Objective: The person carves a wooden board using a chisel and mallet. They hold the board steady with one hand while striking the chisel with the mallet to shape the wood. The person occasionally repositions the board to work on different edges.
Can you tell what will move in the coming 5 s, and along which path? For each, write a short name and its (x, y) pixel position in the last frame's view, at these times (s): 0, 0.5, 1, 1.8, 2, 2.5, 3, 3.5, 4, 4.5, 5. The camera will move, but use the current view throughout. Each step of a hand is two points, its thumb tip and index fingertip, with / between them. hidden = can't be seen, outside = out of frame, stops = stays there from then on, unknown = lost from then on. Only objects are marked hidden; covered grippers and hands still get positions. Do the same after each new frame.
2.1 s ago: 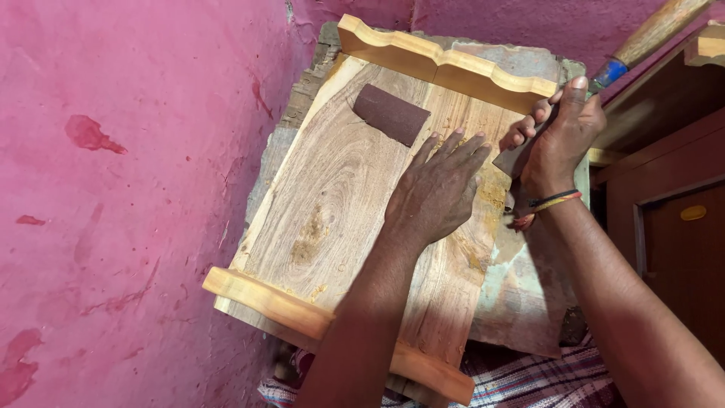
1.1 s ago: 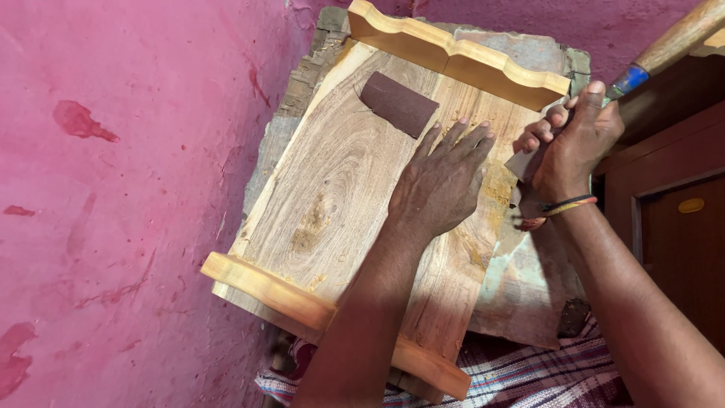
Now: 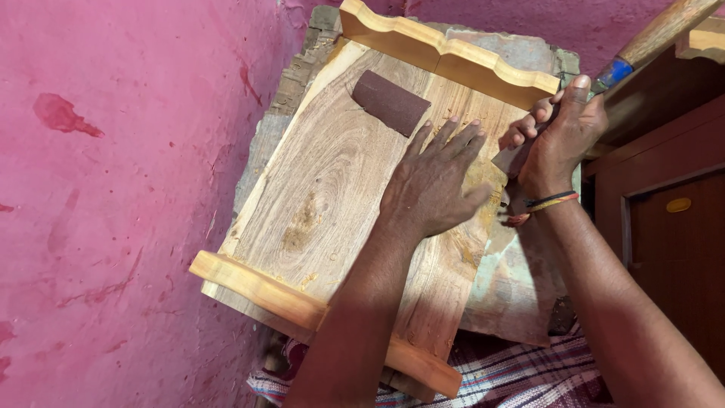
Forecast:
chisel with wooden handle and blue band: (606, 80) (610, 87) (614, 99) (616, 85) (607, 75) (604, 76) (612, 101) (601, 77) (585, 69) (596, 76) (606, 91)
left hand: (487, 190)/(476, 130) (500, 223)/(475, 125) (500, 223)/(474, 124) (513, 228)/(474, 123) (511, 227)/(475, 123) (506, 225)/(474, 122) (499, 223)/(472, 123) (509, 230)/(470, 126) (509, 229)/(471, 123) (507, 229)/(470, 124) (503, 228)/(473, 124)
right hand: (589, 77)/(564, 102) (593, 86)/(566, 108) (598, 93)/(574, 115) (601, 77)/(575, 100) (587, 73)/(566, 96) (587, 75)/(563, 99) (589, 99)/(568, 123) (580, 73)/(560, 97) (569, 65)/(548, 91) (579, 74)/(556, 98) (588, 86)/(565, 111)

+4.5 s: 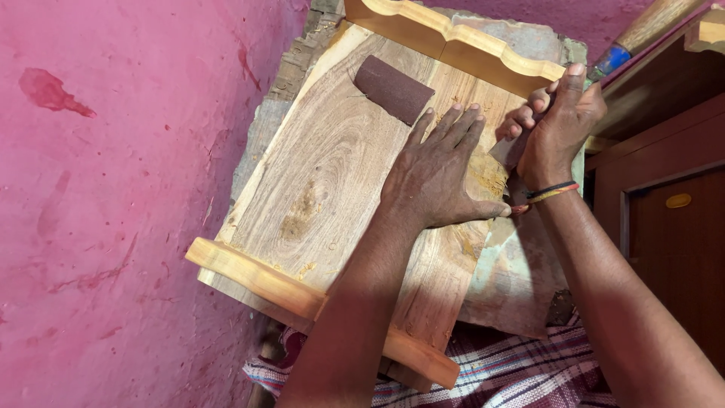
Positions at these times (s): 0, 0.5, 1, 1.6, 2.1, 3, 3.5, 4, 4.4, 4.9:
chisel with wooden handle and blue band: (603, 68) (612, 85) (612, 70) (596, 64) (601, 73) (607, 83) (608, 65) (582, 62) (587, 68) (601, 77)
left hand: (507, 223)/(472, 115) (502, 222)/(476, 115) (511, 225)/(478, 115) (513, 225)/(474, 115) (511, 225)/(474, 113) (473, 162)/(469, 114) (465, 160)/(467, 113) stops
right hand: (585, 66)/(560, 91) (595, 79)/(569, 105) (596, 65)/(569, 90) (576, 63)/(554, 88) (582, 70)/(559, 94) (589, 79)/(565, 106) (589, 63)/(565, 87) (562, 59)/(546, 85) (569, 64)/(550, 91) (583, 75)/(560, 99)

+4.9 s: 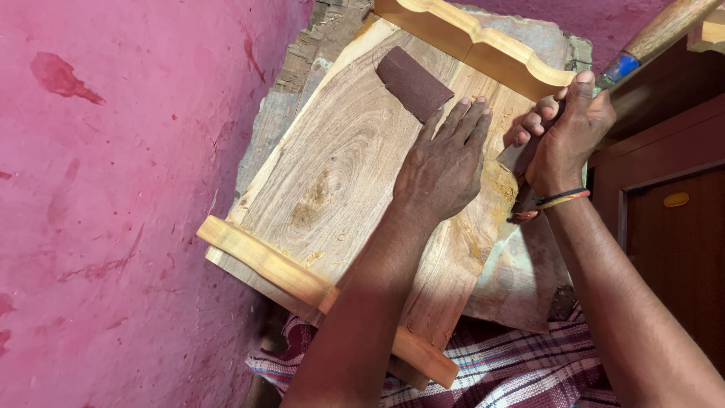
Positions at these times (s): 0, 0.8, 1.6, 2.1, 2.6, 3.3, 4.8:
chisel with wooden handle and blue band: (612, 75) (606, 101) (590, 62) (600, 74) (598, 102) (626, 94) (639, 111)
left hand: (470, 156)/(480, 109) (472, 155)/(480, 112) (473, 153)/(480, 107) (472, 153)/(481, 108) (472, 150)/(477, 108) (493, 153)/(478, 108) (495, 153)/(479, 105)
right hand: (593, 73)/(569, 97) (587, 102)/(562, 130) (570, 62)/(550, 86) (581, 69)/(558, 94) (578, 105)/(555, 129) (608, 90)/(582, 113) (618, 106)/(593, 126)

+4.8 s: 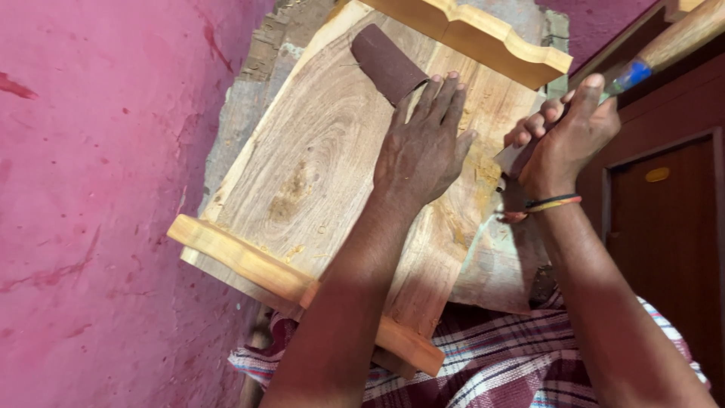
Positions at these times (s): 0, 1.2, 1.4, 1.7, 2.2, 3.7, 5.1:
chisel with wooden handle and blue band: (622, 83) (619, 79) (624, 84) (624, 92) (625, 103) (619, 91) (600, 59)
right hand: (600, 78)/(575, 100) (598, 73)/(573, 95) (602, 79)/(576, 102) (604, 86)/(579, 107) (607, 99)/(580, 120) (595, 85)/(571, 109) (581, 55)/(559, 85)

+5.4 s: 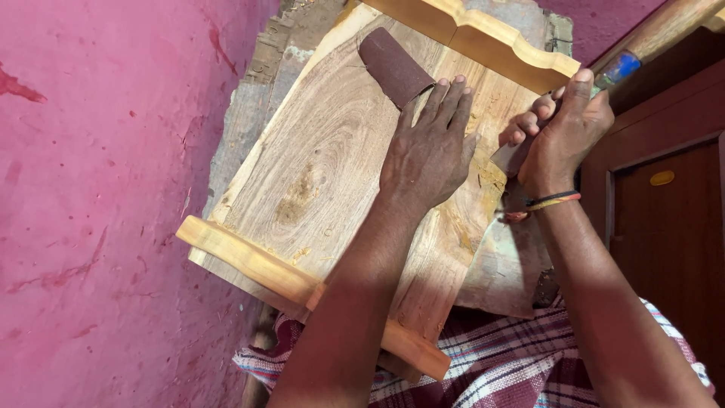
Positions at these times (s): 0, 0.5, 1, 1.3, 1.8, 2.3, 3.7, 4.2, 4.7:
chisel with wooden handle and blue band: (609, 75) (607, 91) (596, 51) (606, 62) (607, 64) (612, 74) (632, 95) (644, 83) (584, 40)
right hand: (591, 70)/(568, 95) (586, 89)/(564, 117) (578, 51)/(554, 77) (583, 58)/(562, 85) (585, 64)/(565, 91) (592, 69)/(568, 97) (609, 90)/(583, 111) (625, 73)/(594, 97) (560, 43)/(540, 76)

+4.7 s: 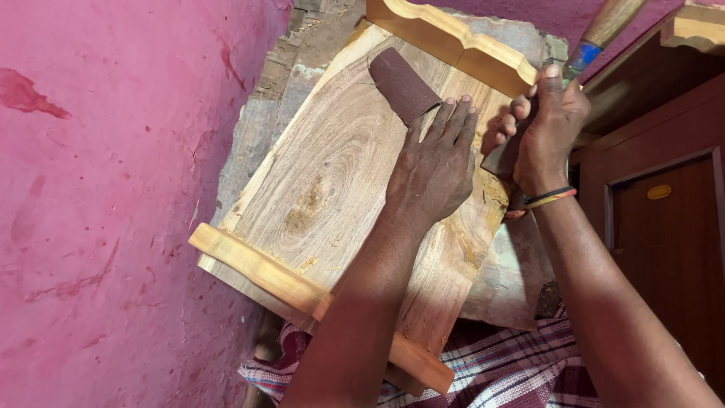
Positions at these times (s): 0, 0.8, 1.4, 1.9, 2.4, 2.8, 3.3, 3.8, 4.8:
chisel with wooden handle and blue band: (578, 63) (581, 78) (588, 88) (594, 92) (601, 99) (612, 108) (627, 116) (634, 131) (586, 82)
right hand: (555, 66)/(536, 97) (559, 80)/(544, 106) (568, 84)/(550, 114) (574, 89)/(555, 115) (583, 95)/(563, 118) (592, 102)/(569, 126) (604, 112)/(580, 132) (612, 124)/(590, 142) (562, 81)/(545, 108)

